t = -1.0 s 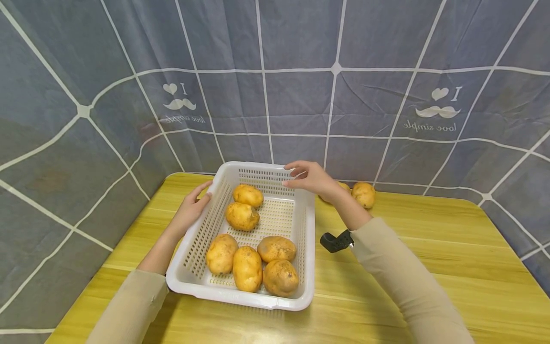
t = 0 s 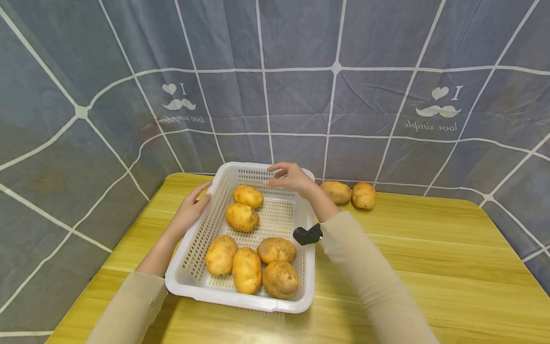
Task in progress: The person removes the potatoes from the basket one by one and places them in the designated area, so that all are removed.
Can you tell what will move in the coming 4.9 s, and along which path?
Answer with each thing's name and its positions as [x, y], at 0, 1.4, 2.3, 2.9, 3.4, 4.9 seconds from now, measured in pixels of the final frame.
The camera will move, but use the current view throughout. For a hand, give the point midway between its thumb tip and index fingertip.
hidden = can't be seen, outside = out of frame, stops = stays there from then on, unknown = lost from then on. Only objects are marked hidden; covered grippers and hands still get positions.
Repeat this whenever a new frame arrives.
smooth oval yellow potato: [248, 196] [248, 196] [247, 196] [248, 195] [249, 192] [259, 188]
right hand: [263, 177] [244, 186] [243, 192] [243, 192] [244, 189] [257, 185]

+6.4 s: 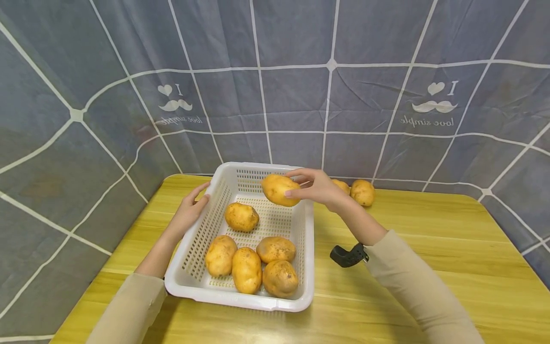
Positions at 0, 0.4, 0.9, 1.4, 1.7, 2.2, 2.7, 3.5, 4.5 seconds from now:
smooth oval yellow potato: [281, 189] [296, 189] [314, 187] [331, 187] [336, 187] [351, 188] [365, 191] [382, 195] [396, 205]
right hand: [283, 185] [297, 185] [315, 184] [332, 183] [339, 183] [354, 185] [368, 186] [385, 191] [398, 201]

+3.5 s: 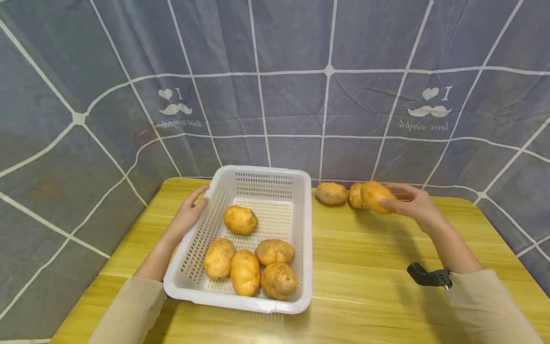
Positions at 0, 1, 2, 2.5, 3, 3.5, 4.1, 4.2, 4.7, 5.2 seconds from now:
smooth oval yellow potato: [378, 197] [393, 207] [388, 204] [387, 200] stops
right hand: [382, 193] [395, 203] [392, 200] [391, 195] [389, 194] [392, 191] [377, 182] [374, 182] [353, 182] [323, 181]

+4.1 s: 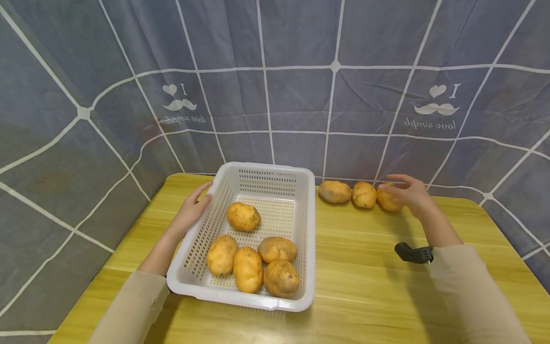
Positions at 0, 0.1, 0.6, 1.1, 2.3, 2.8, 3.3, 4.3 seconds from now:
right hand: [382, 180] [378, 180] [357, 180] [327, 179] [272, 183] [259, 186] [247, 192] [238, 206]

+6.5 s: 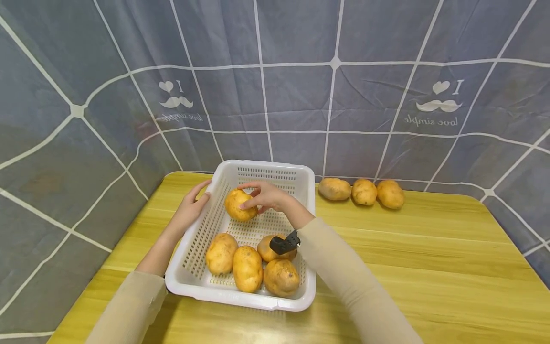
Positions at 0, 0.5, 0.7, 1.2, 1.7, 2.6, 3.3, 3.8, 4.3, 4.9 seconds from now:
yellow potato with dark spots: [242, 205] [242, 204] [243, 202] [246, 202] [251, 202] [272, 205] [293, 207] [306, 206] [321, 206] [336, 208]
right hand: [234, 198] [235, 197] [237, 196] [241, 194] [247, 194] [268, 196] [290, 200] [304, 199] [320, 200] [335, 202]

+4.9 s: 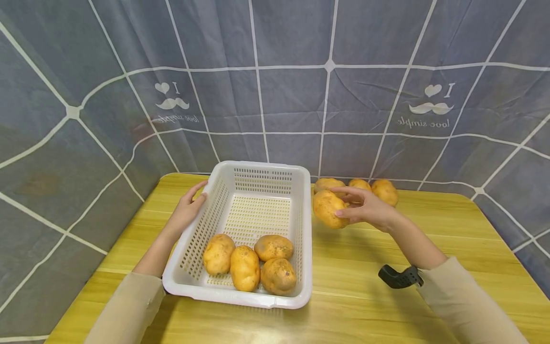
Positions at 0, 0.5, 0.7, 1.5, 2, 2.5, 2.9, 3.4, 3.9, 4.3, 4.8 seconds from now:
right hand: [330, 202] [338, 205] [339, 206] [334, 205] [332, 204] [332, 204] [334, 202] [334, 191] [313, 188] [293, 190] [278, 194]

